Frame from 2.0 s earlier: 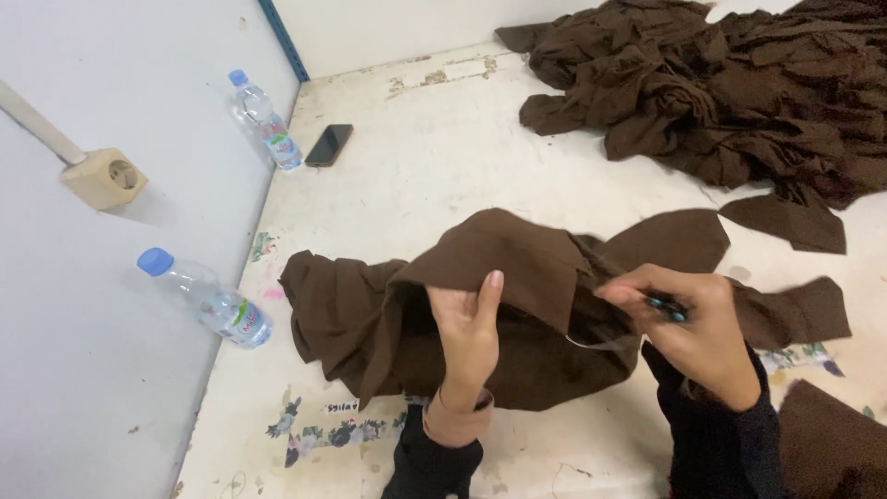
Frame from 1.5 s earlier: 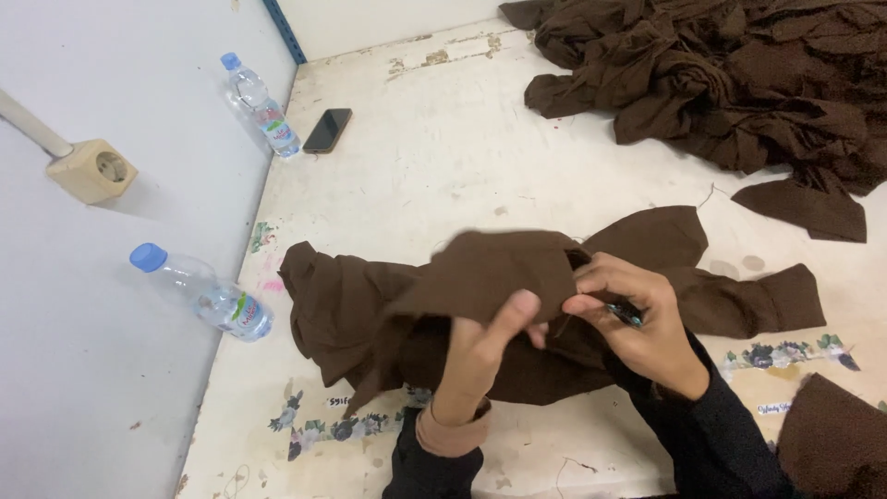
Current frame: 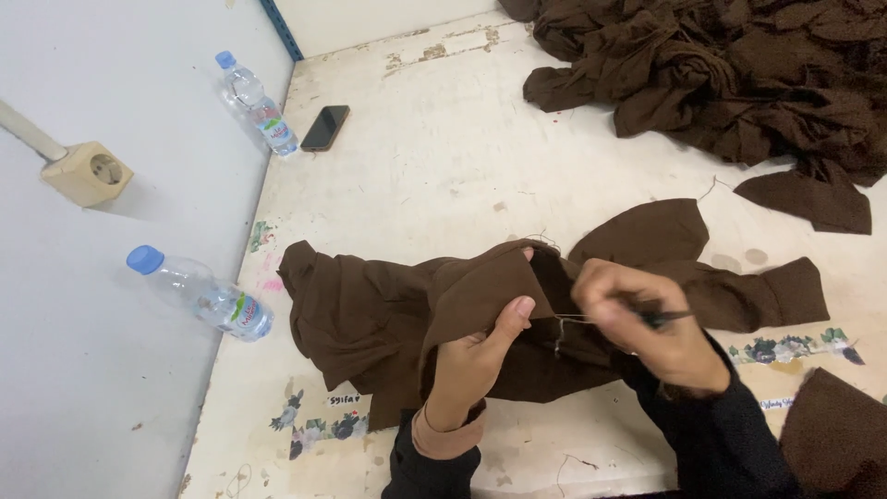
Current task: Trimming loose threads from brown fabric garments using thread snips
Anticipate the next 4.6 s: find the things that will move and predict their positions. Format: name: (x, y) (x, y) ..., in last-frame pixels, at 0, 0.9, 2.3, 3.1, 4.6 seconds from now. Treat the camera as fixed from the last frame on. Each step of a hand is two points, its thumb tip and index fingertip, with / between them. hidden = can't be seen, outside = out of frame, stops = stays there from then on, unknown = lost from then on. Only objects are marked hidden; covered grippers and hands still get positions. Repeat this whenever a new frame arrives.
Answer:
black and teal thread snips: (660, 316) (582, 309) (616, 331) (648, 331) (602, 325)
left hand: (522, 311)/(529, 306) (516, 313)/(521, 314) (529, 312)/(526, 299) (518, 341)/(504, 346) (557, 317)/(560, 330)
right hand: (586, 300)/(582, 321) (556, 315)/(576, 283) (568, 322)/(565, 307) (605, 293)/(594, 287) (581, 291)/(570, 276)

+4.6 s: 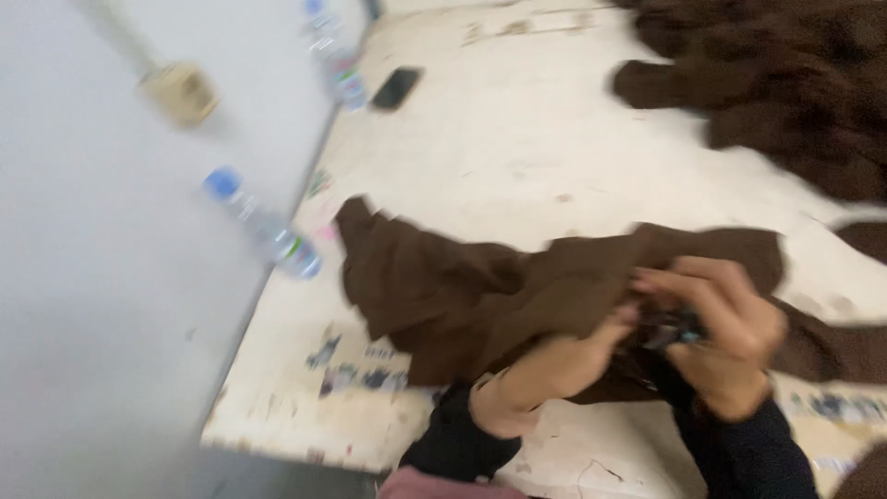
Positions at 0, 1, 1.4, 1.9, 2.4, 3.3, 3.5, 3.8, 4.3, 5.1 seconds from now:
brown shirt: (575, 298) (579, 290) (592, 297) (599, 299) (591, 298) (607, 297) (602, 296) (614, 300) stops
black and teal thread snips: (674, 333) (703, 297) (675, 292) (708, 333) (747, 335) (724, 317) (687, 342) (707, 328) (747, 319) (691, 304)
left hand: (621, 317)/(613, 331) (592, 300)/(583, 325) (594, 307)/(606, 297) (582, 335)/(588, 327) (573, 315)/(578, 311) (609, 299)/(606, 277) (612, 309)/(608, 295) (617, 312)/(612, 312) (616, 312)/(612, 319) (611, 315)/(612, 303)
right hand: (656, 295)/(648, 276) (669, 321)/(702, 266) (649, 300)/(661, 282) (663, 311)/(668, 288) (673, 298)/(695, 265) (687, 342)/(692, 278) (640, 315)/(661, 280) (668, 312)/(665, 324) (692, 344)/(701, 291) (661, 315)/(676, 290)

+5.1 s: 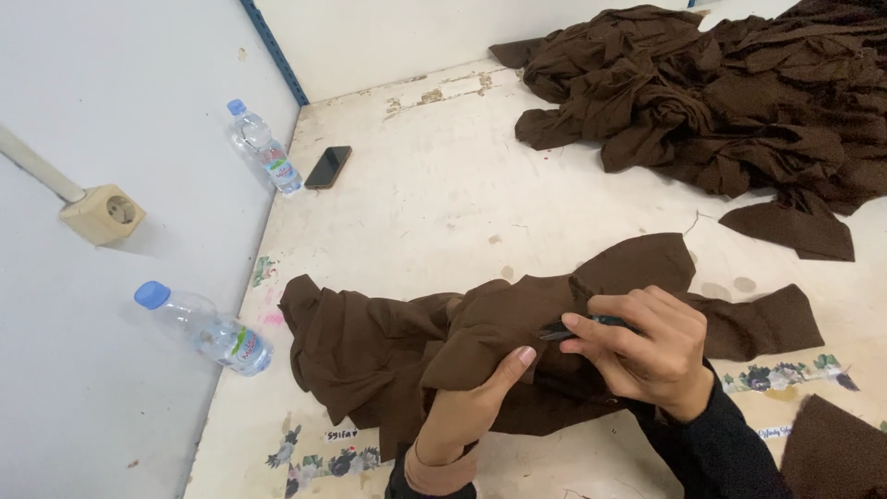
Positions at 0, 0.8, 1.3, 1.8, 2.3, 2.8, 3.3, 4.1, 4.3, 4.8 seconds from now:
black and teal thread snips: (582, 327) (658, 350) (596, 327) (625, 327) (608, 343) (591, 368) (614, 365) (642, 337) (601, 375) (638, 367)
left hand: (525, 349)/(527, 337) (517, 343)/(519, 345) (506, 334)/(510, 330) (511, 337)/(514, 335) (527, 326)/(523, 314) (526, 319)/(521, 314) (524, 319)/(517, 319) (524, 321)/(513, 318) (531, 325)/(526, 319) (524, 322)/(518, 322)
right hand: (562, 341)/(567, 317) (627, 364)/(617, 355) (575, 328)/(586, 305) (592, 326)/(603, 310) (575, 316)/(575, 327) (551, 324)/(557, 324) (553, 334)/(560, 308) (587, 336)/(585, 318) (551, 322)/(556, 312) (598, 372)/(603, 386)

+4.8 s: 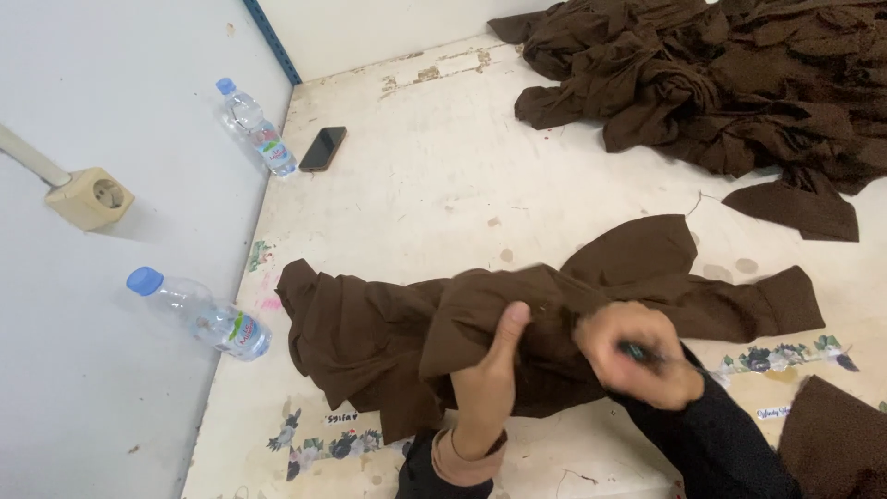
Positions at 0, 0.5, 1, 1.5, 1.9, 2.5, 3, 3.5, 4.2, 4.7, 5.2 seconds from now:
black and teal thread snips: (642, 353) (585, 302) (580, 310) (636, 319) (637, 335) (600, 318) (638, 362) (610, 294) (606, 300) (605, 338) (637, 366)
left hand: (525, 308)/(519, 308) (515, 305)/(510, 305) (520, 306)/(522, 314) (521, 309)/(517, 308) (507, 308)/(506, 296) (509, 311)/(505, 292) (528, 327)/(536, 314) (522, 335)/(526, 329) (523, 340)/(515, 356) (516, 348)/(517, 332) (488, 326)/(509, 297)
right hand: (601, 358)/(605, 373) (568, 314)/(578, 286) (573, 314)/(574, 296) (577, 321)/(574, 321) (620, 372)/(605, 328) (574, 332)/(583, 309) (598, 317)/(577, 344) (585, 306)/(598, 281) (586, 307)/(586, 294) (582, 362)/(591, 315) (600, 372)/(586, 360)

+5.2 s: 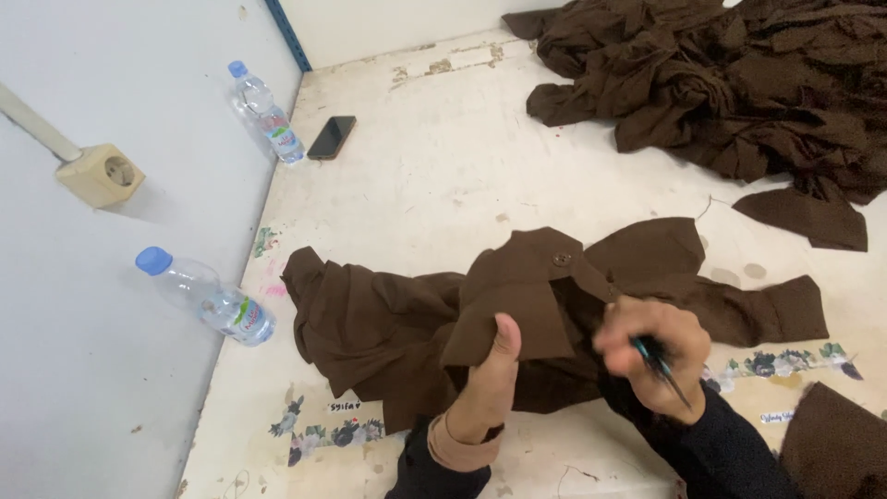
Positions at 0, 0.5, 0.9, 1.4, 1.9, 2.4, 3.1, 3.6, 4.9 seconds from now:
brown shirt: (529, 308) (537, 306) (538, 312) (539, 301) (539, 306) (537, 313) (536, 319) (543, 309) (545, 321)
black and teal thread snips: (657, 365) (624, 332) (637, 338) (674, 269) (612, 342) (632, 359) (675, 346) (657, 300) (636, 339)
left hand: (502, 319)/(521, 292) (507, 299)/(507, 269) (553, 324)/(563, 300) (481, 293)/(472, 262) (520, 329)/(522, 324) (510, 342)/(513, 332) (539, 349)/(543, 333) (533, 331)/(539, 310) (545, 345)/(542, 328)
right hand: (620, 368)/(602, 356) (575, 318)/(607, 339) (588, 317)/(590, 306) (645, 241)/(654, 214) (578, 305)/(576, 301) (576, 335)/(573, 310) (630, 327)/(613, 342) (601, 260)/(603, 264) (593, 333)/(617, 295)

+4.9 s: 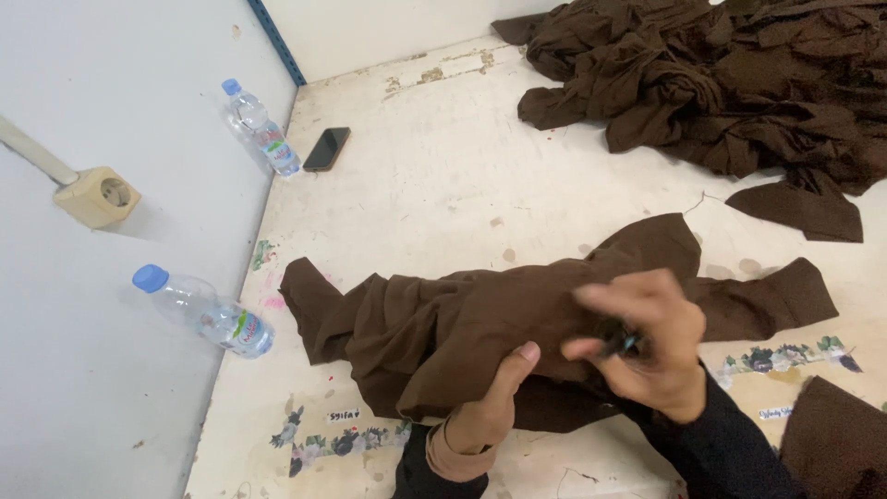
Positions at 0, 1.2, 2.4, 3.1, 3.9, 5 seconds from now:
brown shirt: (534, 326) (532, 322) (529, 323) (530, 308) (536, 317) (556, 320)
black and teal thread snips: (619, 341) (623, 331) (585, 311) (591, 431) (675, 276) (661, 289)
left hand: (534, 349)/(531, 333) (530, 353)/(523, 365) (506, 384)/(488, 358) (476, 318)/(522, 305) (457, 303)/(448, 302) (534, 327)/(532, 273)
right hand: (578, 337)/(599, 298) (572, 346)/(604, 309) (566, 323)/(571, 306) (533, 431)/(534, 415) (635, 265)/(614, 207) (603, 267)/(607, 244)

